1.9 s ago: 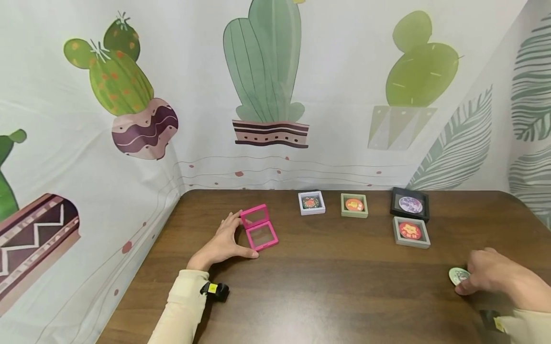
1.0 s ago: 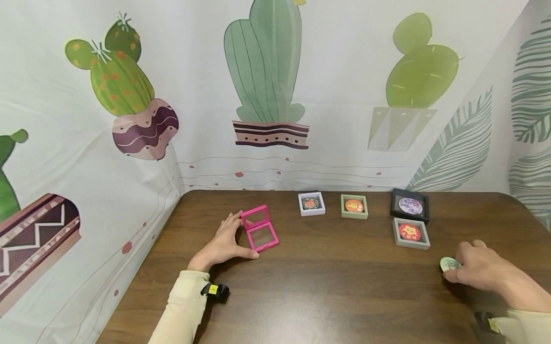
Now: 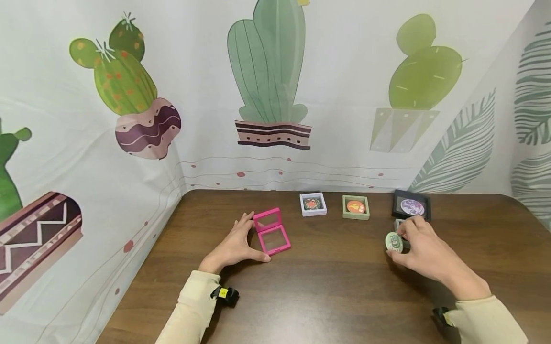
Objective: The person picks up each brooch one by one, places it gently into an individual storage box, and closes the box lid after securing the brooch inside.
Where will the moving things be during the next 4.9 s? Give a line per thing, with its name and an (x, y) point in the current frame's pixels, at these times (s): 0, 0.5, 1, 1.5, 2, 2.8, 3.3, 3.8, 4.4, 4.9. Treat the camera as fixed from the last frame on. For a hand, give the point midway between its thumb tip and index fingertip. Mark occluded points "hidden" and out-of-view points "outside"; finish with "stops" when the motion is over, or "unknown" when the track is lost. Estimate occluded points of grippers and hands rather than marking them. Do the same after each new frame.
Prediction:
pink square storage box: (273, 234) (279, 235) (287, 237) (293, 238) stops
round pale green brooch: (394, 243) (370, 240) (344, 236) (324, 234) (301, 236) (296, 239) stops
left hand: (260, 242) (267, 244) (274, 244) (280, 244) stops
right hand: (387, 244) (363, 241) (337, 236) (318, 235) (296, 238) (291, 240) (290, 240) (293, 231) (293, 219) (293, 221)

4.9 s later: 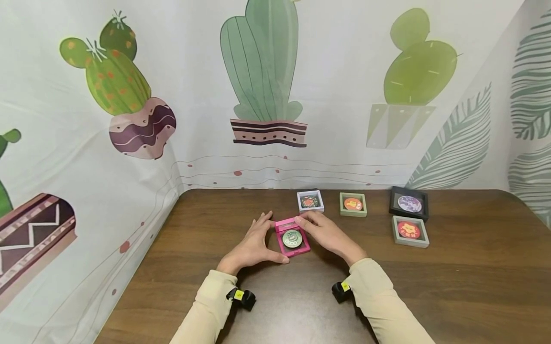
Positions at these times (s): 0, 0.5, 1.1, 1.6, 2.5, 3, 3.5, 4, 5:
right hand: (290, 220) (292, 225) (292, 232) (293, 235) (293, 236) (293, 237) (293, 238) (293, 238) (289, 236)

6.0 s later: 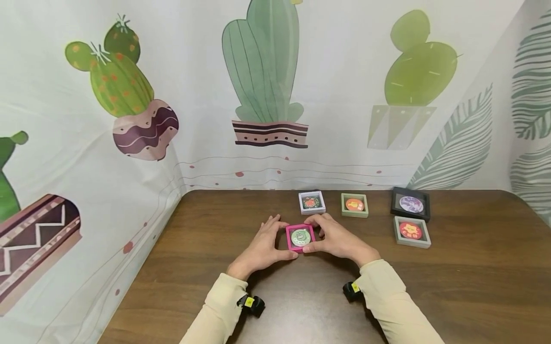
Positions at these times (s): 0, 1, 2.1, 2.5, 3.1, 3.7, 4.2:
pink square storage box: (300, 239) (325, 238) (354, 237) stops
round pale green brooch: (300, 238) (325, 237) (354, 237) stops
left hand: (287, 239) (311, 236) (339, 235) stops
right hand: (298, 236) (322, 235) (351, 235) stops

